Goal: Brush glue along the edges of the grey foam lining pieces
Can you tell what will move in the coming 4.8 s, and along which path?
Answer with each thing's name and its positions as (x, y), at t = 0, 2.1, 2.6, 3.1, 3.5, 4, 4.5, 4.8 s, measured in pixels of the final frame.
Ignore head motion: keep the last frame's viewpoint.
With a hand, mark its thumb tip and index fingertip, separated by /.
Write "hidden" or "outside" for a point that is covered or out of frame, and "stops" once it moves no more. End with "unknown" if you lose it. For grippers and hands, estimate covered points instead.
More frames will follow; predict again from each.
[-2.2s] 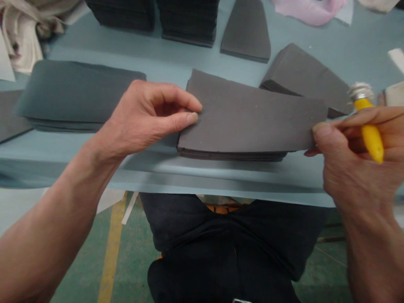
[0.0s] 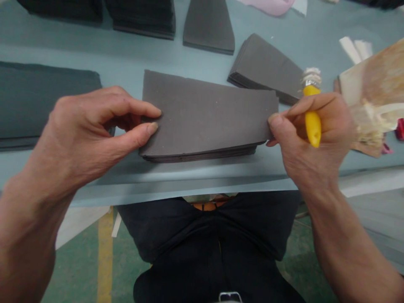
yellow-handled glue brush: (312, 108) (302, 99) (301, 98) (321, 82) (270, 76) (251, 92) (251, 93) (242, 89)
grey foam lining piece: (207, 115) (229, 117) (222, 118) (214, 119) (206, 117) (203, 113) (200, 118) (200, 118)
right hand: (269, 121)/(289, 118) (262, 127)/(274, 113) (259, 127)/(270, 112) (262, 125)/(274, 112) (232, 114)/(228, 109) (225, 119)/(221, 126) (223, 119)/(219, 127) (216, 114)/(208, 117)

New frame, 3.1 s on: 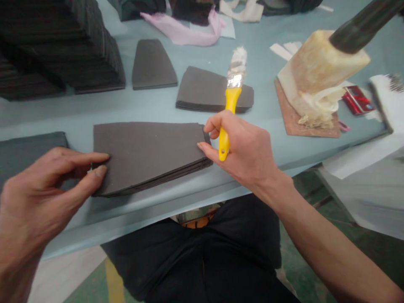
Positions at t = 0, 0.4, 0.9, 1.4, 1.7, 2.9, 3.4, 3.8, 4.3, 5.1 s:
yellow-handled glue brush: (230, 103) (181, 113) (176, 125) (176, 125) (171, 123) (170, 129) (171, 127) (131, 113) (0, 187) hidden
grey foam lining piece: (150, 154) (140, 156) (133, 154) (131, 160) stops
dark grey-green fabric piece: (22, 151) (22, 151) (22, 151) (22, 151) (22, 151) (22, 151) (22, 171) (10, 176) (56, 196) (67, 188)
left hand: (101, 168)/(106, 158) (101, 170)/(109, 162) (96, 165)/(111, 159) (151, 159)/(136, 126) (146, 152)/(141, 128) (146, 154)/(128, 126) (45, 179)/(39, 175) outside/(7, 182) (14, 225)/(27, 204) outside
right hand: (204, 144)/(206, 133) (163, 147)/(156, 145) (164, 150)/(159, 158) (161, 151)/(160, 158) (157, 147)/(153, 150) (158, 148)/(153, 144) (156, 150)/(154, 144) (111, 152)/(116, 148) outside unknown

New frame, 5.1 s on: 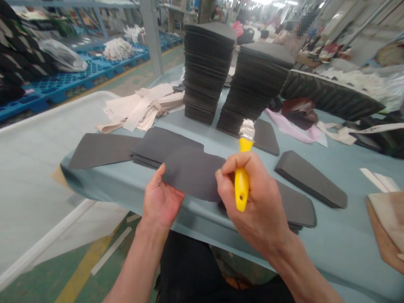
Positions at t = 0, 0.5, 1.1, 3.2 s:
yellow-handled glue brush: (244, 162) (317, 163) (371, 203) (345, 208)
dark grey-green fabric piece: (196, 173) (228, 174) (293, 199) (280, 194)
left hand: (166, 164)/(175, 157) (184, 167)/(179, 159) (251, 185)/(232, 188) (244, 204)/(217, 164)
right hand: (223, 173)/(225, 178) (288, 180)/(294, 178) (333, 205)/(343, 206) (317, 203)/(331, 209)

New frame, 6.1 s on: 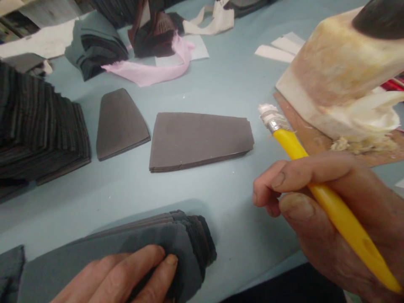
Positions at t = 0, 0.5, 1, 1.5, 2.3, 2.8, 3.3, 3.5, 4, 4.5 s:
yellow-handled glue brush: (319, 187) (312, 188) (262, 99) (190, 141) (176, 148) (234, 124) (313, 95) (354, 69) (227, 120) (258, 66)

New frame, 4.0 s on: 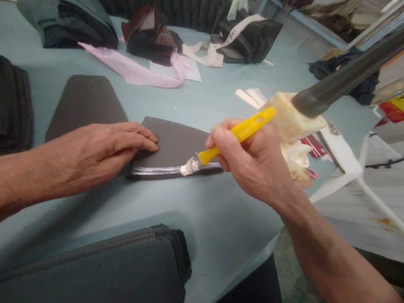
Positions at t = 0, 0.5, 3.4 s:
yellow-handled glue brush: (227, 142) (256, 112) (259, 106)
left hand: (139, 147)/(154, 153) (137, 149)/(156, 156) (131, 160)/(152, 156)
right hand: (211, 123)/(214, 152) (235, 89)/(230, 118) (244, 90)/(242, 117)

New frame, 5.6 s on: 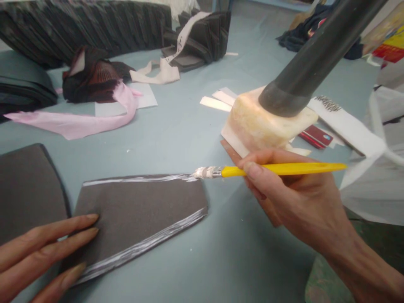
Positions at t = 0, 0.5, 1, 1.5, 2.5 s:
yellow-handled glue brush: (268, 170) (245, 167) (135, 163) (214, 168) (271, 209)
right hand: (233, 166)/(237, 181) (202, 163)/(217, 187) (108, 169)/(122, 176) (192, 166)/(202, 183) (237, 197)/(234, 202)

